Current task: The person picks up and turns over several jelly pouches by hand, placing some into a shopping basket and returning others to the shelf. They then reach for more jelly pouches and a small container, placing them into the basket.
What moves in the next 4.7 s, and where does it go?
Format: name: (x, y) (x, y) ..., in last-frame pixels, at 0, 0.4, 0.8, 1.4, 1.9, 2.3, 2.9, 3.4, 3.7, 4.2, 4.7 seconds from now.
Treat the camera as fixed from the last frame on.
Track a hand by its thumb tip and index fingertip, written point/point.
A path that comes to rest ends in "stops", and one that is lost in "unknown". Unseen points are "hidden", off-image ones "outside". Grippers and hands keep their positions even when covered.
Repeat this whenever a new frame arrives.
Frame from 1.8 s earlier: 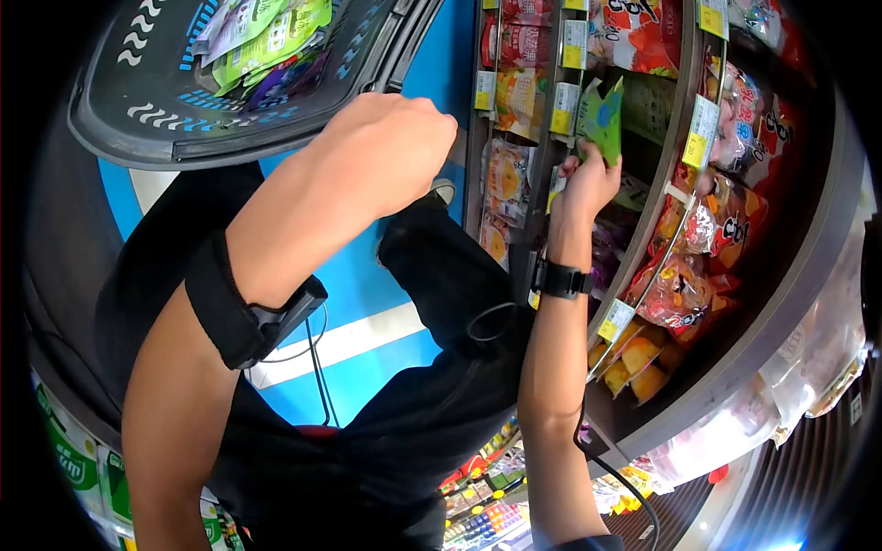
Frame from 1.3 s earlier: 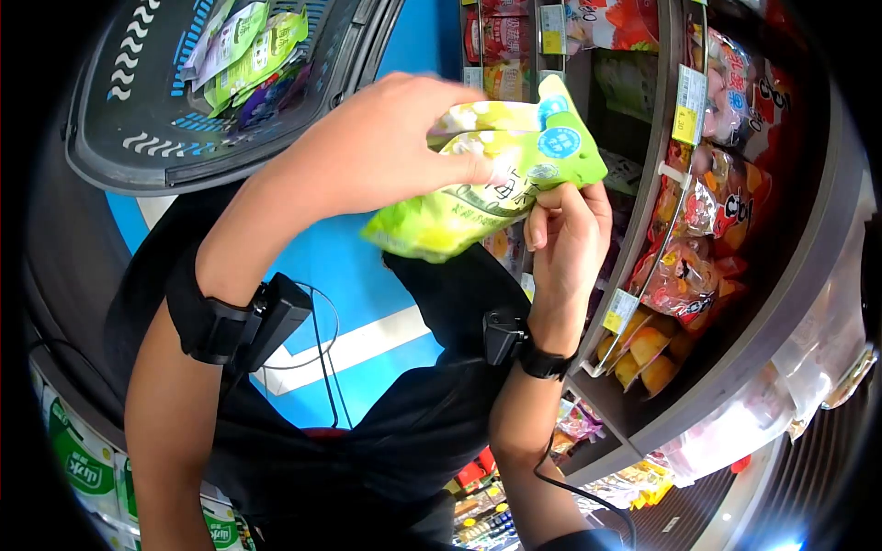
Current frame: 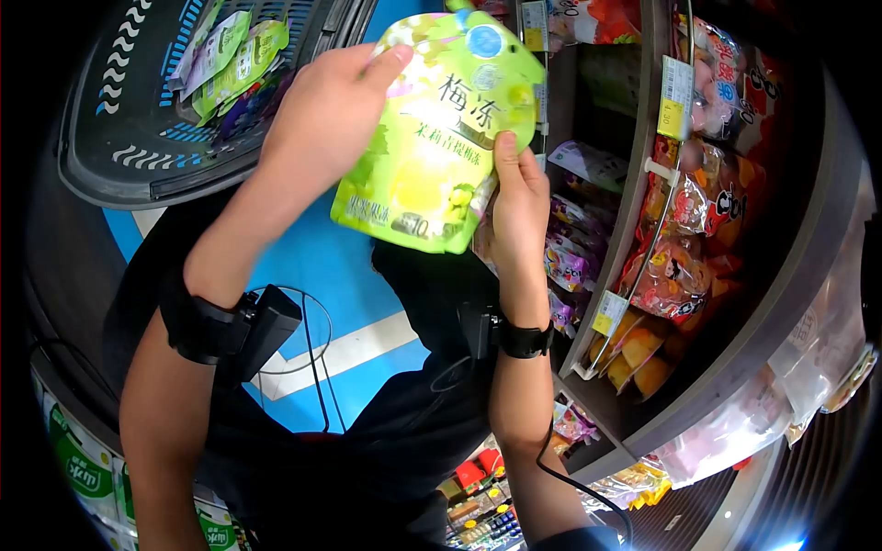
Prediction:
green plum jelly pouch: (526, 118) (575, 103) (604, 121) (573, 91) (582, 86) (595, 101) (609, 91) (603, 80) (603, 80) (603, 80) hidden
green plum jelly pouch: (438, 138) (425, 53) (434, 64) (448, 72) (451, 66) (471, 63) (466, 50) (467, 49) (434, 93) (543, 82) (587, 135)
left hand: (411, 55)/(401, 83) (405, 53)/(380, 55) (409, 69)/(382, 74) (422, 78)/(389, 73) (426, 68)/(397, 68) (444, 67)/(415, 65) (436, 51)/(405, 67) (437, 56)/(411, 54) (431, 34)/(430, 55) (425, 60)/(415, 65) (436, 95)/(426, 97)
right hand: (508, 135)/(479, 136) (610, 162)/(592, 143) (621, 157)/(619, 146) (589, 132)/(589, 131) (584, 131)/(593, 132) (593, 137)/(591, 130) (594, 107)/(592, 100) (572, 90)/(574, 89) (448, 130)/(439, 114) (553, 107)/(541, 118) (618, 169)/(610, 150)

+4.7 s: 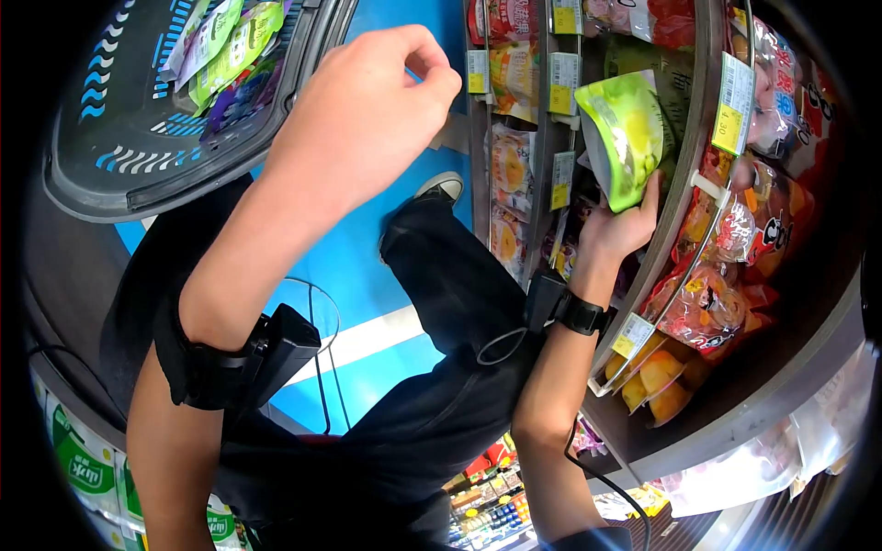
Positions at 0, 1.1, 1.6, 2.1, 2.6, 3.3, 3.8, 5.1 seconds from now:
green plum jelly pouch: (624, 135) (633, 94) (634, 83) stops
dark gray shopping basket: (196, 77) (196, 77) (196, 77) (196, 77) outside (280, 66) (262, 67) (262, 67)
bunch of green jelly pouches: (237, 52) (237, 52) (237, 52) (237, 52) (237, 52) (237, 52) (237, 52) (321, 67)
left hand: (440, 80)/(429, 83) (456, 66)/(450, 82) (436, 14)/(405, 60) (295, 55)/(261, 83) (327, 50)/(324, 45) (307, 88)/(269, 107) (228, 76)/(222, 80) (230, 104)/(230, 103)
right hand: (657, 177)/(649, 154) (620, 110)/(620, 113) (591, 84)/(574, 108) (300, 109)/(332, 142) (357, 72)/(358, 94) (491, 88)/(513, 95) (350, 89)/(365, 83) (288, 48)/(289, 58)

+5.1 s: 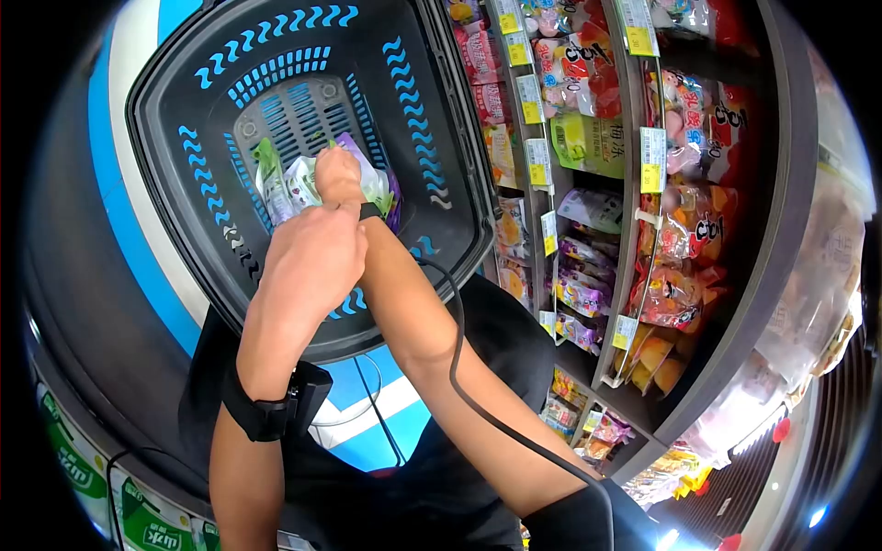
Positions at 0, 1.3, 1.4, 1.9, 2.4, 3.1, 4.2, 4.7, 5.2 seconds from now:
bunch of green jelly pouches: (361, 176) (503, 250) (493, 263) (496, 236) (510, 208) (563, 182) (578, 153) (584, 145) (592, 152)
left hand: (353, 230)/(346, 227) (456, 240)/(452, 212) (459, 233)/(452, 219) (452, 199)/(457, 188) (462, 183)/(462, 164) (459, 213)/(443, 216) (459, 224)/(452, 223) (596, 189)/(589, 182) (554, 158)/(561, 138)
right hand: (323, 157)/(323, 164) (586, 221)/(576, 241) (595, 216)/(566, 215) (571, 216)/(500, 196) (499, 241)/(494, 199) (564, 201)/(558, 185) (597, 170)/(605, 173) (594, 171)/(585, 158) (581, 159)/(582, 156)

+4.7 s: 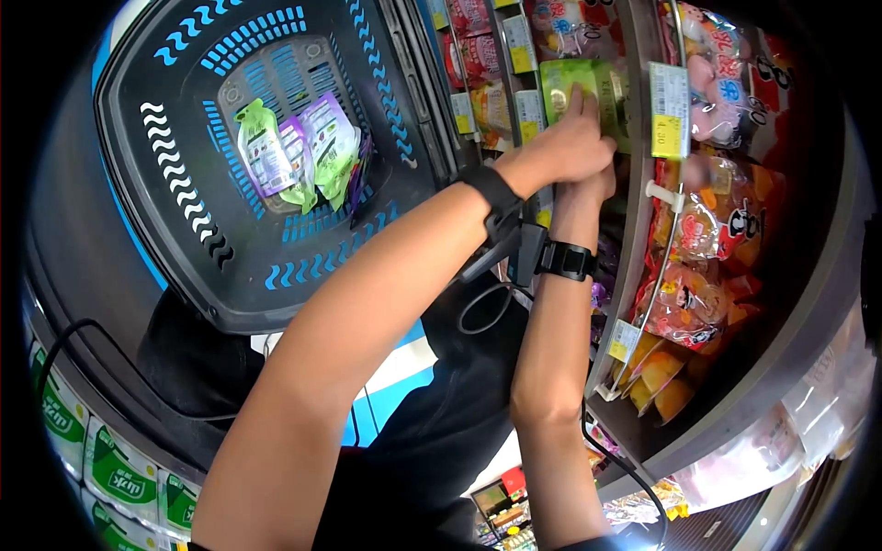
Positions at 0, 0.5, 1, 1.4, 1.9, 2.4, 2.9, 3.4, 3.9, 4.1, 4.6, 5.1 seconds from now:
bunch of green jelly pouches: (584, 96) (594, 106) (587, 130) stops
bunch of green, purple and pink jelly pouches: (299, 152) (299, 152) (299, 152) (299, 152) (299, 152) (299, 152) (307, 148) (319, 153) (314, 151) (312, 150) (300, 153) (321, 146)
left hand: (601, 155)/(594, 146) (549, 114)/(557, 89) (575, 192)/(572, 183) (585, 185)/(588, 171) (591, 188)/(586, 187) (550, 191)/(548, 204) (293, 119)/(285, 113) (301, 158)/(325, 137) (309, 144)/(321, 114) (313, 163)/(316, 157) (311, 212)/(308, 211) (295, 176)/(290, 172)
right hand: (603, 134)/(593, 120) (584, 117)/(589, 115) (594, 184)/(584, 173) (591, 215)/(591, 194) (584, 219)/(576, 208) (546, 201)/(532, 218) (430, 197)/(425, 196) (437, 180)/(425, 184) stops

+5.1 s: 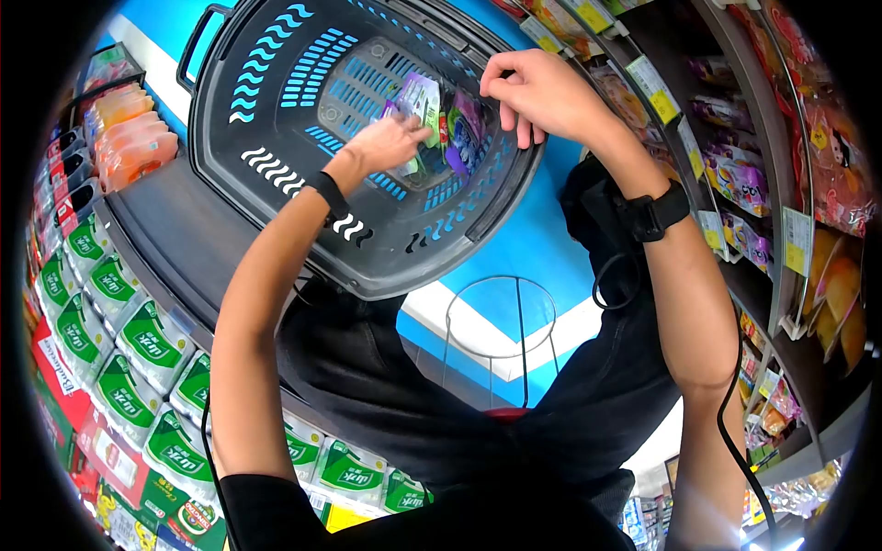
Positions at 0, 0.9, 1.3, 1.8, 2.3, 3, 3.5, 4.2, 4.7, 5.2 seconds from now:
bunch of green, purple and pink jelly pouches: (413, 117) (420, 135) (393, 160) (428, 188) (470, 140) (392, 91) (399, 82) (437, 80) (473, 78) (488, 93)
left hand: (401, 151)/(397, 149) (397, 127)/(407, 120) (312, 198)/(303, 191) (285, 200)/(359, 154) (399, 243)/(422, 138) (347, 136)/(360, 109) (336, 138)/(367, 111) (320, 118)/(372, 90) (382, 118)/(419, 99) (431, 157)/(436, 108)
right hand: (488, 89)/(489, 96) (492, 87)/(492, 98) (456, 256)/(414, 93) (471, 197)/(445, 180) (520, 69)/(491, 66) (493, 107)/(506, 118) (485, 128)/(467, 94) (534, 75)/(526, 64) (552, 59)/(539, 53) (542, 83)/(545, 80)

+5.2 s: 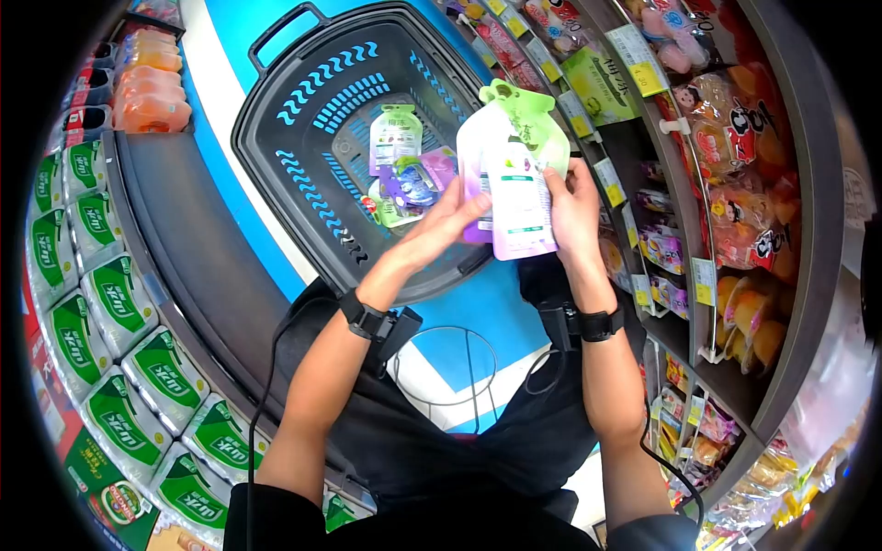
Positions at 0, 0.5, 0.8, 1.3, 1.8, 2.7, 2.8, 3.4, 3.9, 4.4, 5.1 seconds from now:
bunch of green, purple and pink jelly pouches: (513, 168) (503, 189) (495, 181) (521, 241) (524, 235) (539, 219) (541, 221) (569, 237) (638, 173) (651, 134) (642, 137)
left hand: (491, 195)/(477, 168) (499, 220)/(482, 188) (487, 213)/(481, 186) (463, 230)/(515, 243) (487, 232)/(514, 244) (502, 211)/(508, 198) (517, 216)/(514, 202) (548, 233)/(537, 214) (547, 238)/(544, 241) (543, 256)/(541, 250) (543, 262)/(543, 255)
right hand: (547, 169)/(547, 167) (541, 179)/(557, 162) (536, 168)/(555, 149) (541, 175)/(500, 165) (542, 182)/(551, 159) (571, 194)/(564, 189) (569, 202)/(567, 195) (599, 237)/(584, 231) (658, 178)/(651, 169) (669, 153)/(660, 146) (608, 139)/(639, 156)

